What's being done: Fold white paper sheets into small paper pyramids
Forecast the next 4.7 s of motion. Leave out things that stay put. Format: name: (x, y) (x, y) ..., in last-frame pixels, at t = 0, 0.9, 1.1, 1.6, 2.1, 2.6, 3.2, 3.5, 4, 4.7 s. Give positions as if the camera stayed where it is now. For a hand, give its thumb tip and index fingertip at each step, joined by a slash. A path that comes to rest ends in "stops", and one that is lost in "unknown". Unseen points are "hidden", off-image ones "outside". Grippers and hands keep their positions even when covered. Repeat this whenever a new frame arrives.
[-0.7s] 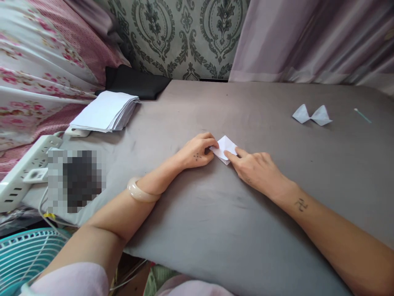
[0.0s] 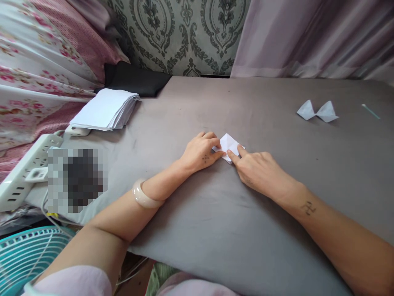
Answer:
folded white paper square: (228, 148) (228, 147) (227, 147) (226, 144) (234, 128) (232, 140) (227, 139) (228, 138) (229, 148) (233, 135)
left hand: (224, 154)/(220, 150) (226, 153)/(220, 146) (220, 147)/(218, 145) (227, 133)/(221, 130) (230, 136)/(225, 132) (225, 133)/(230, 131) (224, 129)/(231, 130) (226, 131)/(231, 129) (228, 137)/(225, 140) (225, 137)/(219, 141)
right hand: (241, 161)/(230, 152) (230, 161)/(235, 160) (230, 159)/(237, 162) (230, 147)/(230, 146) (238, 139)/(233, 130) (251, 135)/(237, 132) (245, 137)/(241, 145) (245, 135)/(241, 141) (244, 140)/(241, 146) (243, 133)/(241, 137)

